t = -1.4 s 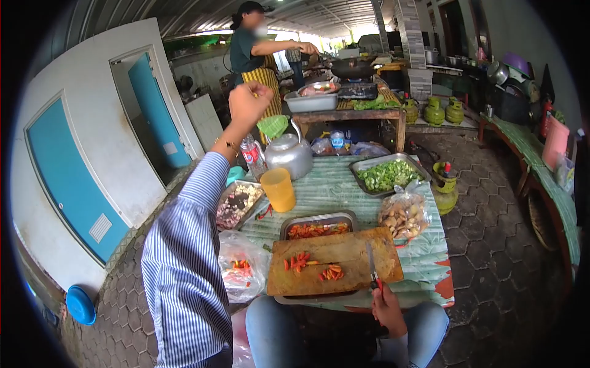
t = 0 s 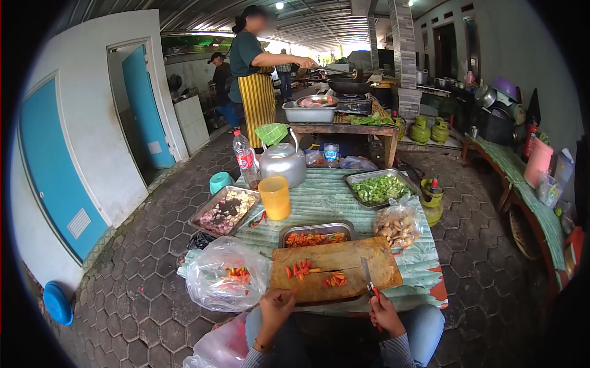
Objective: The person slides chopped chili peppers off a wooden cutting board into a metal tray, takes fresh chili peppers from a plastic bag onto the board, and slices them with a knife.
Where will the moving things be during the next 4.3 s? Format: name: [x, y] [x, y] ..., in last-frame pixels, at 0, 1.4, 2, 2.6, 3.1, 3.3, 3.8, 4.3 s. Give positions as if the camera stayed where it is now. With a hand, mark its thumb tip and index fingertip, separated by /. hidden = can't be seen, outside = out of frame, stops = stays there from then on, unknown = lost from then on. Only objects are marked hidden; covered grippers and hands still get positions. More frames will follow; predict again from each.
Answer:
red-handled knife: [370, 281] [330, 300] [333, 307] [326, 302] [329, 305] [326, 304] [328, 312] [325, 311]
left hand: [292, 295]/[290, 291] [314, 294]/[313, 291] [314, 294]/[314, 291] [314, 295]/[314, 292] [313, 295]/[313, 293] [312, 295]/[312, 292] [313, 294]/[313, 292] [298, 284]/[300, 280]
right hand: [372, 297]/[370, 303] [333, 309]/[340, 311] [338, 322]/[344, 323] [327, 313]/[335, 314] [331, 316]/[340, 318] [328, 316]/[336, 318] [331, 325]/[339, 327] [333, 324]/[342, 327]

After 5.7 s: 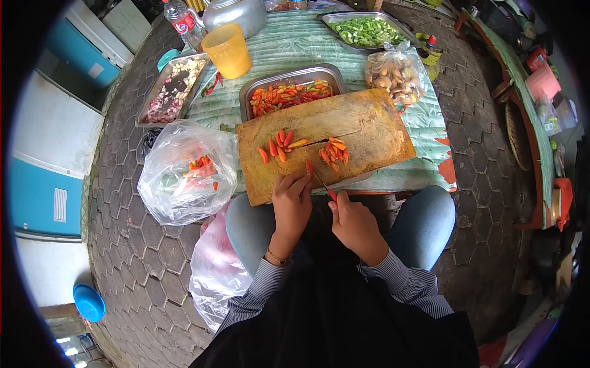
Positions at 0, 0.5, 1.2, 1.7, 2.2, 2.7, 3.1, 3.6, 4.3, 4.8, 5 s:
orange chili pepper: [282, 155] [282, 155] [282, 155] [282, 155] [282, 155] [282, 155] [280, 155] [310, 169] stops
left hand: [308, 183]/[309, 175] [309, 183]/[308, 176] [307, 183]/[307, 178] [307, 184]/[306, 181] [306, 184]/[306, 179] [282, 180]/[280, 174] [285, 153]/[279, 153] [311, 179]/[308, 175] [307, 181]/[308, 175] stops
right hand: [330, 204]/[341, 205] [346, 216]/[355, 218] [330, 207]/[339, 210] [334, 209]/[346, 210] [331, 212]/[341, 214] [336, 213]/[347, 214] [341, 197]/[350, 197] [342, 196]/[352, 199] [341, 212]/[352, 216] [333, 207]/[344, 209] [328, 203]/[338, 206]

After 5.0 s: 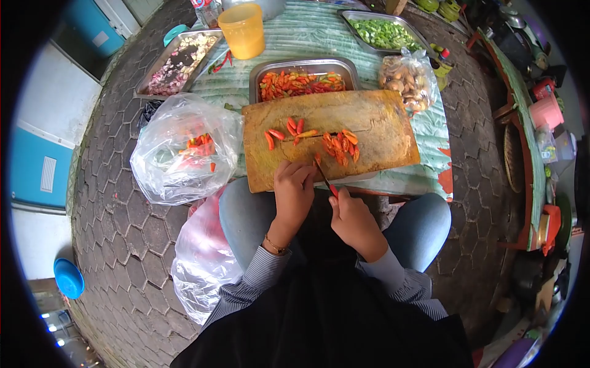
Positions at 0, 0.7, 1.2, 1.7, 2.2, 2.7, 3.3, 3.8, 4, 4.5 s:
red-handled knife: [326, 181] [333, 191] [335, 184] [333, 174] [331, 170] [326, 165] [327, 177] [336, 183] [333, 184] [333, 193]
red-orange chili pepper: [269, 141] [269, 141] [284, 148] [318, 157] stops
left hand: [312, 174]/[313, 172] [277, 162]/[277, 158] [283, 157]/[279, 156] [313, 167]/[313, 162] [312, 169]/[313, 163] [313, 169]/[314, 163] [312, 169]/[314, 164] stops
right hand: [332, 197]/[341, 202] [342, 213]/[352, 217] [344, 202]/[352, 204] [338, 194]/[348, 195] [336, 188]/[346, 192] [331, 185]/[339, 188] [331, 196]/[341, 200] [343, 205]/[354, 209] [341, 206]/[350, 208] [341, 214]/[349, 218]

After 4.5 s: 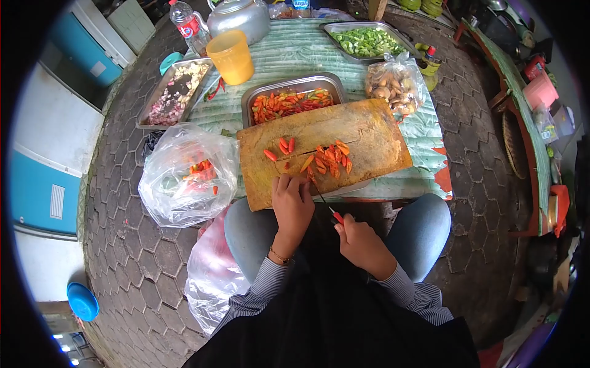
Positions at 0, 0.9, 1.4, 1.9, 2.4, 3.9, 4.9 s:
red-handled knife: [327, 205] [333, 198] [333, 189] [323, 188] [326, 200] [316, 206] [321, 188]
yellow chili pepper: [307, 163] [308, 174] [308, 180] [307, 178] [306, 177] [311, 175] [311, 175]
red chili pepper: [270, 155] [270, 155] [270, 155] [270, 155] [270, 155] [270, 155] [300, 175]
left hand: [305, 185]/[304, 183] [309, 154]/[304, 151] [298, 186]/[297, 182] [307, 190]/[307, 185] [308, 188]/[308, 184] [262, 167]/[261, 165] [301, 184]/[300, 178]
right hand: [336, 224]/[346, 227] [342, 213]/[351, 214] [341, 207]/[351, 210] [327, 205]/[339, 206] [334, 220]/[344, 224] [331, 222]/[342, 226] [328, 206]/[339, 210]

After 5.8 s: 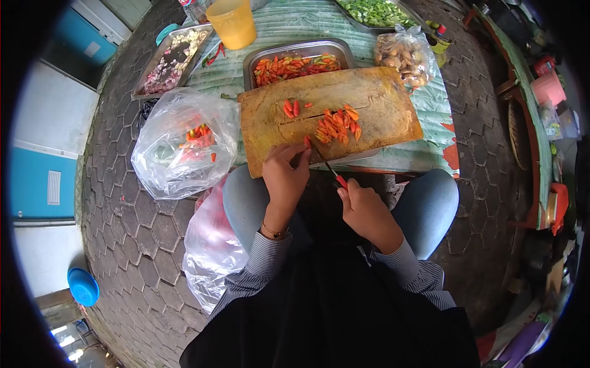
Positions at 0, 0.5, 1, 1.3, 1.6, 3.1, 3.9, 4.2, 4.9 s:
red-handled knife: [330, 168] [324, 162] [324, 169] [342, 180] [319, 174] [340, 163] [336, 152] [356, 170] [379, 163]
red chili pepper: [288, 111] [288, 111] [288, 111] [288, 111] [288, 111] [273, 149] [194, 290] [250, 181] hidden
left hand: [306, 151]/[303, 147] [304, 152]/[303, 148] [302, 152]/[301, 151] [291, 150]/[290, 148] [275, 112]/[271, 106] [263, 158]/[261, 155] [194, 297]/[191, 297] [239, 189]/[237, 183] [333, 187]/[331, 183]
right hand: [339, 191]/[350, 195] [331, 182]/[342, 183] [330, 188]/[339, 192] [351, 201]/[360, 206] [327, 192]/[338, 195] [346, 180]/[355, 181] [344, 173]/[351, 174] [365, 191]/[374, 195] [388, 184]/[393, 188]

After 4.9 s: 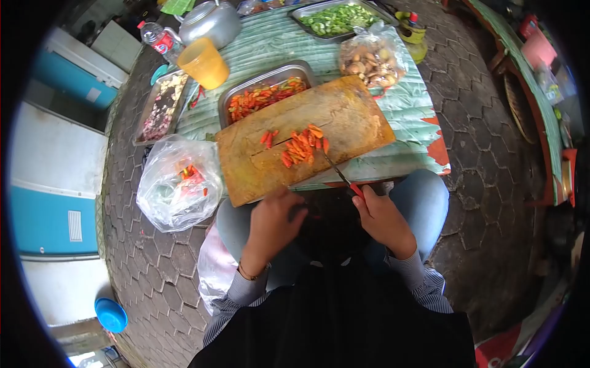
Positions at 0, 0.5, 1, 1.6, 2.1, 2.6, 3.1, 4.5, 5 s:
red-handled knife: [343, 178] [306, 182] [295, 179] [295, 180] [295, 180] [294, 185] [308, 203] [296, 174] [292, 177]
red chili pepper: [269, 140] [265, 142] [275, 169] [278, 170] [279, 170] [278, 169] [282, 171] hidden hidden
red-orange chili pepper: [264, 138] [264, 138] [264, 138] [264, 138] [264, 138] [264, 138] [264, 138] [276, 168] [278, 168]
left hand: [299, 208]/[296, 204] [266, 144]/[263, 143] [277, 179]/[276, 173] [279, 179]/[279, 173] [279, 178]/[277, 175] [277, 180]/[276, 176] [278, 178]/[278, 178] [275, 176]/[273, 173] [276, 175]/[276, 172]
right hand: [354, 197]/[364, 200] [314, 198]/[327, 197] [303, 194]/[317, 193] [305, 196]/[317, 200] [304, 196]/[317, 197] [298, 200]/[311, 201] [314, 218]/[327, 220] [306, 192]/[319, 193] [297, 191]/[308, 193]

